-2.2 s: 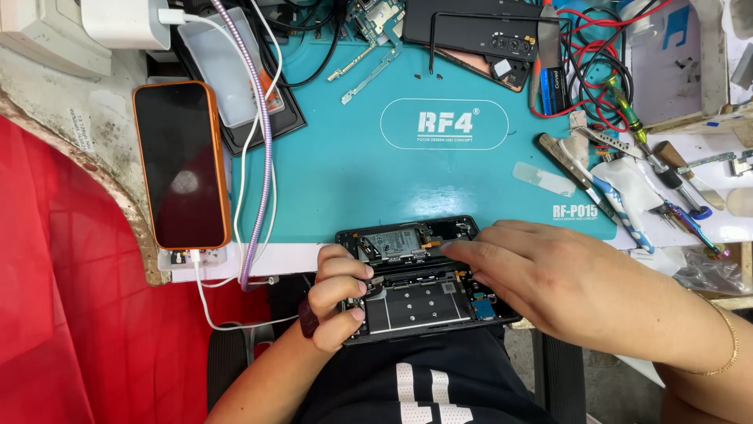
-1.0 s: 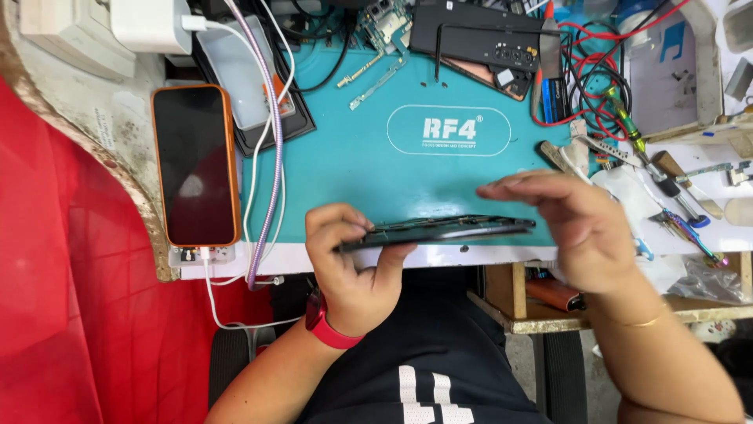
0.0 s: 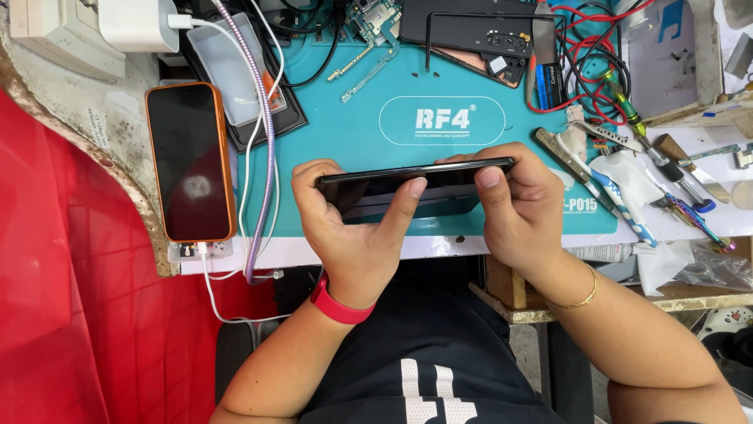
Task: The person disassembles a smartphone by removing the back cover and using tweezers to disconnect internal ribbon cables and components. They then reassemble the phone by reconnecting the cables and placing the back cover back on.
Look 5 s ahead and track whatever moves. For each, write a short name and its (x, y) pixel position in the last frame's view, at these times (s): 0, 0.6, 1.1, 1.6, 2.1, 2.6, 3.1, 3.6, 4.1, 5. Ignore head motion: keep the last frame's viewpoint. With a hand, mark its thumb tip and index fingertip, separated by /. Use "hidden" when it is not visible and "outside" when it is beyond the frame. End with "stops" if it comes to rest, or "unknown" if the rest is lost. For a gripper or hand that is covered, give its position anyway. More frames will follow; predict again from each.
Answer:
opened black foldable phone: (415, 188) (443, 191) (449, 196) (436, 194) (429, 200) (454, 226) (437, 215) (426, 197) (424, 225) (415, 210)
left hand: (414, 182)/(340, 171) (362, 172)/(372, 128) (397, 186)/(377, 132) (370, 172)/(367, 129) (363, 172)/(363, 133) (409, 220)/(378, 161) (342, 216)/(420, 181) (337, 225)/(406, 174) (365, 295)/(431, 245) (348, 278)/(416, 230)
right hand: (485, 169)/(468, 166) (534, 139)/(503, 125) (537, 146)/(511, 127) (533, 162)/(493, 123) (520, 181)/(487, 135) (537, 260)/(522, 235) (467, 317)/(510, 267) (487, 265)/(476, 226) (476, 254)/(511, 236) (492, 240)/(488, 223)

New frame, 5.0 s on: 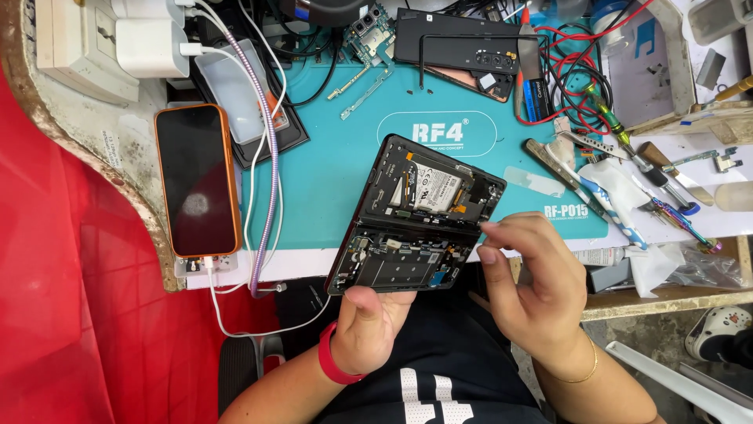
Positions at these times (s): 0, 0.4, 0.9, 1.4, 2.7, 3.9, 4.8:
opened black foldable phone: (416, 220) (422, 251) (417, 236) (389, 198) (672, 213) (424, 179) (424, 180)
long narrow circuit board: (367, 94) (367, 94) (367, 94) (367, 94) (367, 94) (367, 94) (350, 103)
left hand: (355, 287)/(418, 239) (394, 328)/(401, 242) (374, 308)/(421, 245) (309, 251)/(361, 191) (435, 264)/(412, 202) (376, 234)/(359, 196) (346, 224)/(336, 202)
right hand: (490, 246)/(486, 230) (456, 246)/(471, 234) (462, 242)/(473, 218) (529, 242)/(534, 229) (744, 290)/(727, 232) (502, 190)/(488, 174) (377, 93)/(378, 88)

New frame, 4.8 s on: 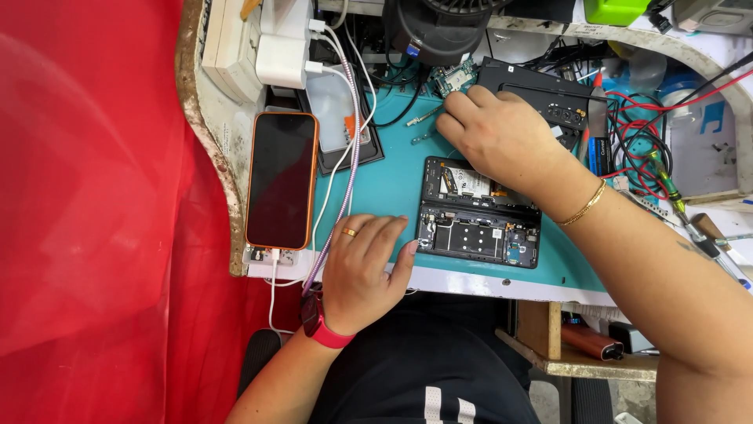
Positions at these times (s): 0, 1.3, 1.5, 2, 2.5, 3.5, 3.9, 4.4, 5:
long narrow circuit board: (431, 133) (626, 181) (625, 196) (637, 187) (637, 186) (644, 189) stops
left hand: (413, 242)/(408, 220) (417, 257)/(422, 260) (414, 258)/(426, 255) (420, 249)/(425, 253) (422, 247)/(428, 250) (419, 255)/(421, 259) (423, 252)/(421, 259) (422, 249)/(424, 254) (420, 254)/(421, 258)
right hand: (452, 127)/(454, 123) (628, 174)/(631, 177) (636, 195)/(639, 195) (645, 193)/(649, 192) (651, 193)/(651, 193) (656, 189)/(660, 189) stops

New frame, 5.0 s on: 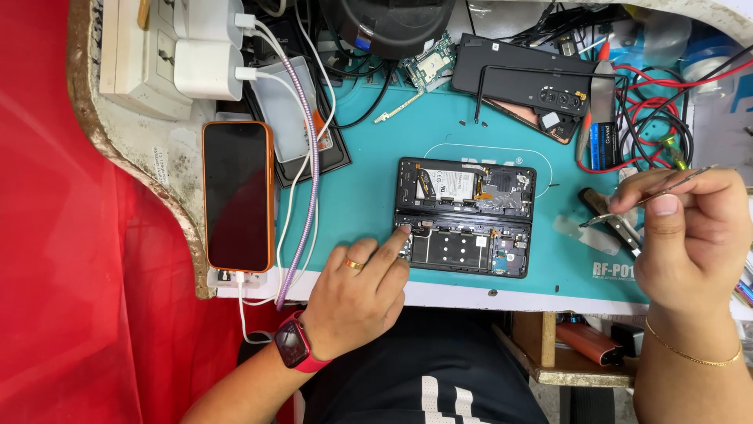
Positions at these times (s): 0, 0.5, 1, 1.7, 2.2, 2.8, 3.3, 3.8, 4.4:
long narrow circuit board: (646, 199) (644, 198) (612, 232) (578, 249) stops
left hand: (393, 272)/(394, 276) (383, 273)/(395, 268) (371, 271)/(378, 268) (340, 268)/(356, 260) (342, 269)/(358, 261) (345, 264)/(361, 258) stops
right hand: (664, 193)/(670, 195) (664, 194)/(670, 194) (633, 197)/(633, 200) (442, 291)/(428, 275) (418, 276)/(413, 269) (423, 270)/(414, 265) stops

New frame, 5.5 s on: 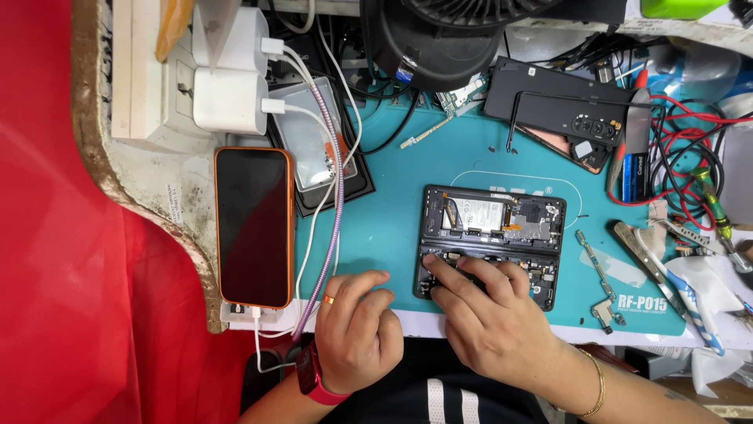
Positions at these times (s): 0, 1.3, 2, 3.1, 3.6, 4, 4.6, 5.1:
long narrow circuit board: (601, 278) (600, 274) (609, 287) (463, 247) (433, 237) (434, 236) (434, 234) (416, 242)
left hand: (368, 301)/(387, 298) (434, 280)/(446, 265) (452, 305)/(460, 279) (455, 281)/(438, 269) (423, 271)/(417, 266) (421, 271)/(413, 267) (421, 271)/(412, 265) (422, 278)/(404, 275)
right hand: (449, 308)/(436, 292) (611, 323)/(629, 315) (627, 335)/(645, 327) (480, 268)/(482, 265) (458, 249)/(462, 252) (452, 251)/(458, 248) (455, 248)/(454, 242) (476, 263)/(468, 251)

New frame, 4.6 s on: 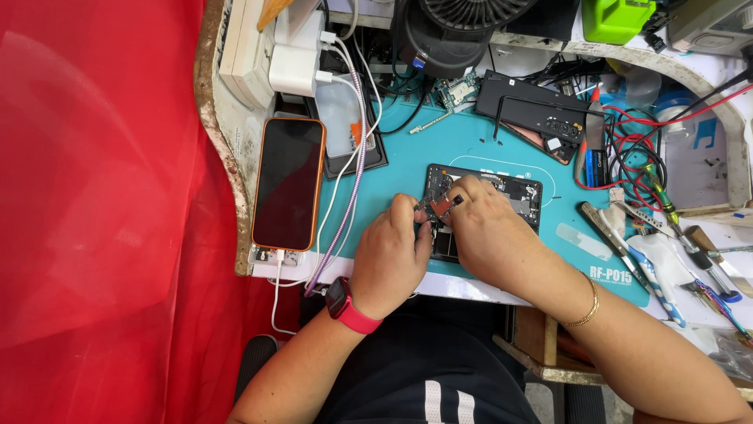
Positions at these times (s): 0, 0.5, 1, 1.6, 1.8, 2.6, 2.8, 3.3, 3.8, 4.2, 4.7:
long narrow circuit board: (435, 208) (422, 202) (403, 177) (397, 175) (405, 174) (408, 179) (408, 177) (414, 188) (408, 184) stops
perforated metal tweezers: (645, 219) (645, 219) (645, 219) (645, 219) (645, 219) (645, 219) (645, 219) (645, 219) (634, 213) (626, 207) (544, 204)
left hand: (425, 226)/(418, 216) (427, 223)/(413, 218) (416, 188)/(436, 193) (415, 184)/(422, 195) (427, 188)/(433, 191) (431, 193)/(434, 193) (435, 196)/(433, 193) (439, 206)/(438, 200) (438, 203)/(433, 206) (436, 203)/(429, 211) (439, 203)/(436, 204)
right hand: (453, 217)/(452, 214) (471, 216)/(464, 206) (457, 220)/(458, 219) (436, 214)/(440, 217) (451, 217)/(450, 208) (457, 229)/(463, 202) (455, 225)/(462, 199) (449, 223)/(464, 222) (664, 223)/(659, 215) (630, 210)/(630, 203) (564, 221)/(558, 206)

